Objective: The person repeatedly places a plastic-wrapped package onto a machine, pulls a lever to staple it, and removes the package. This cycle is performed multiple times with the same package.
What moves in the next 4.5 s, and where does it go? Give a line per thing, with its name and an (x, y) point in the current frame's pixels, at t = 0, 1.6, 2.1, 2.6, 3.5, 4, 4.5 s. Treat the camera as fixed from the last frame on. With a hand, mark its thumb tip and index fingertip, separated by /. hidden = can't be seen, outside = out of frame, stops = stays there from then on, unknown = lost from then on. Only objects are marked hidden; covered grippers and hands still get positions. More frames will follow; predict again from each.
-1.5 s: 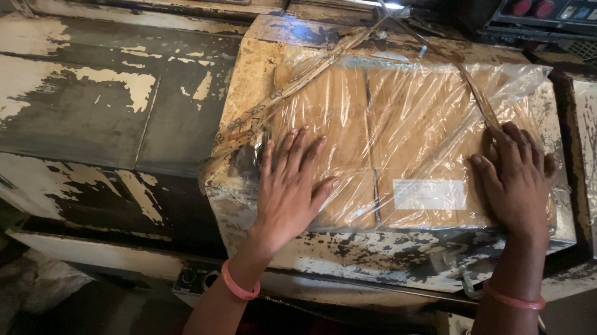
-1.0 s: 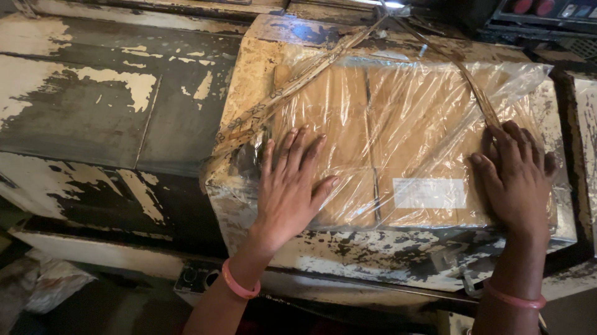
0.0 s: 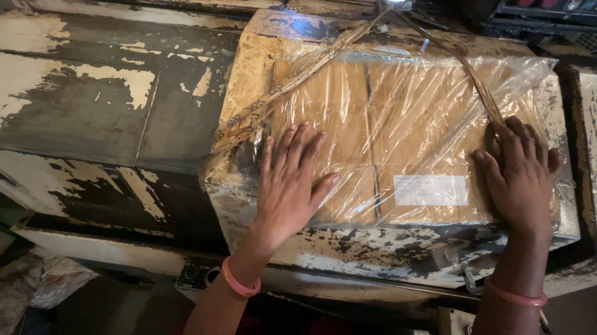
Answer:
sliding machine cover topped with plastic-wrapped cardboard: (394, 154) (394, 154) (394, 154) (394, 154) (427, 270) (390, 260) (368, 253)
left hand: (334, 175)/(316, 132) (330, 181)/(312, 135) (305, 185)/(288, 150) (344, 250)/(333, 200) (483, 334)/(480, 289) (514, 306)/(492, 315) (520, 303)/(507, 314)

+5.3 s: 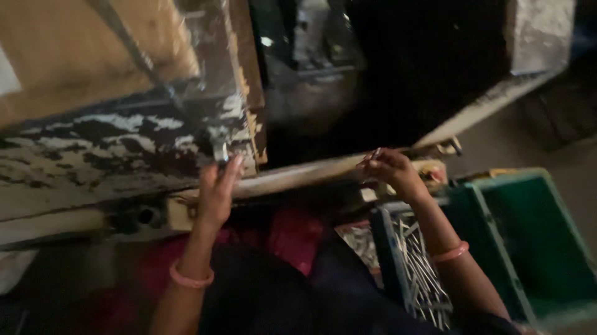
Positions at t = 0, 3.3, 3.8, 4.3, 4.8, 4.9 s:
sliding machine cover topped with plastic-wrapped cardboard: (121, 98) (17, 97) (17, 97) (13, 102) (160, 109) (181, 111)
left hand: (238, 159)/(241, 171) (124, 213)/(124, 220) (133, 217)/(117, 218) (221, 189)/(194, 178) (246, 198)/(198, 166) (276, 197)/(231, 164)
right hand: (373, 163)/(369, 160) outside outside (271, 55)/(276, 54) (401, 180)/(406, 167) (402, 182)/(410, 167)

